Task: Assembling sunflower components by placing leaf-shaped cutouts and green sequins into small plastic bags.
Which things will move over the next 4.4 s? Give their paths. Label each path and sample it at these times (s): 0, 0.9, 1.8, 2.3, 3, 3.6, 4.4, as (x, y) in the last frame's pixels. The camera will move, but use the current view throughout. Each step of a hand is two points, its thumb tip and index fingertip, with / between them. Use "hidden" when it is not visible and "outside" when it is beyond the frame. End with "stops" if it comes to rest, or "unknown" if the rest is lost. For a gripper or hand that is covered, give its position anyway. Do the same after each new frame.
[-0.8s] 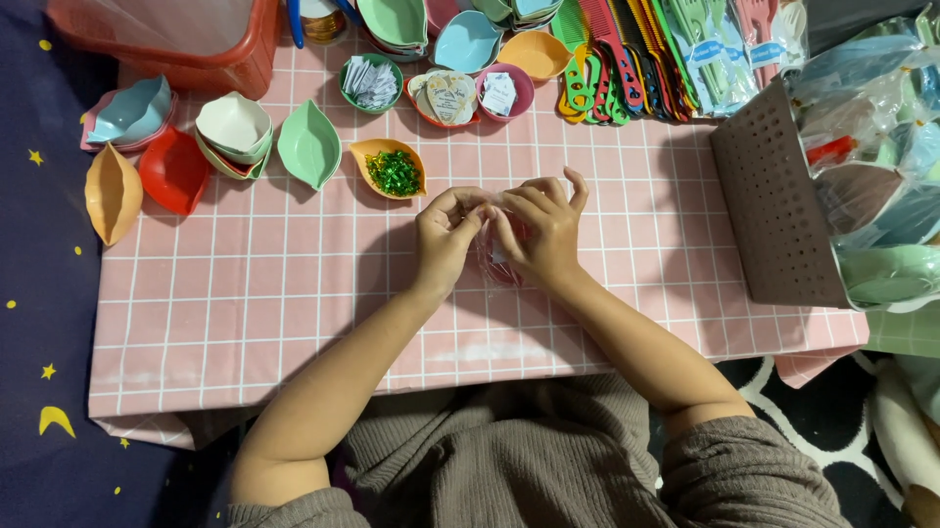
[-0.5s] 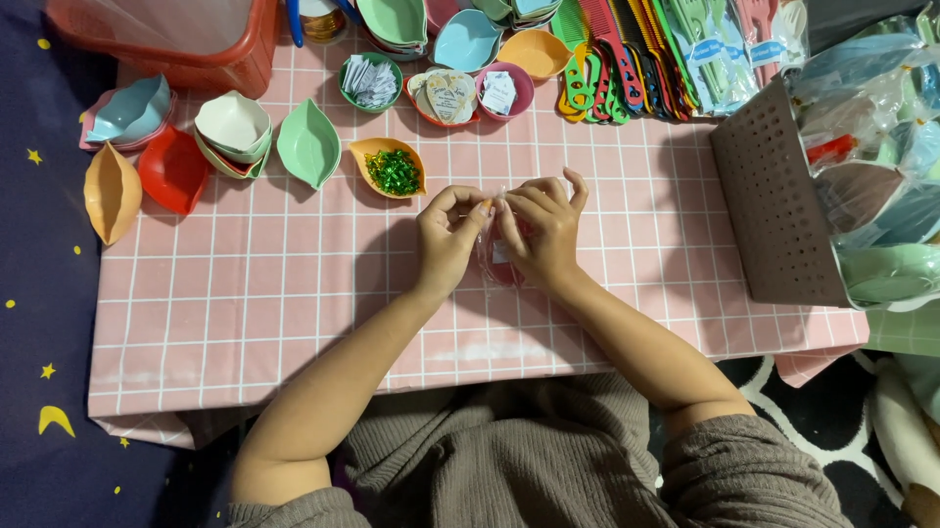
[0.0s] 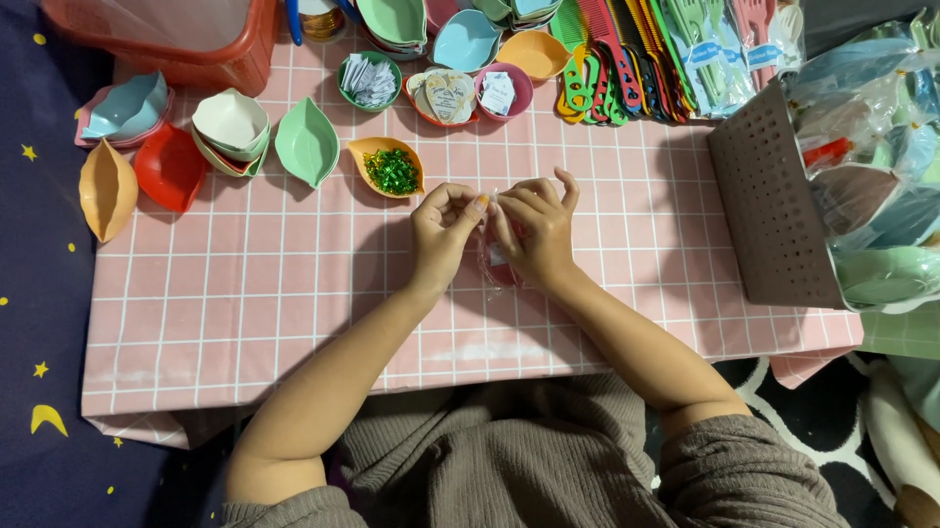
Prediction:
small clear plastic bag with pink leaf piece: (496, 255) (500, 251) (522, 231) (526, 227) (527, 227) (512, 245) (515, 242)
left hand: (487, 197)/(484, 198) (485, 195)/(483, 180) (433, 165)/(440, 164) (351, 150)/(360, 162) (362, 156)/(361, 160) (475, 188)/(478, 196) (489, 199)/(490, 199)
right hand: (494, 204)/(490, 205) (490, 209)/(488, 207) (520, 184)/(508, 178) (523, 183)/(513, 177) (520, 185)/(512, 181) (498, 209)/(494, 207) (499, 204)/(500, 195)

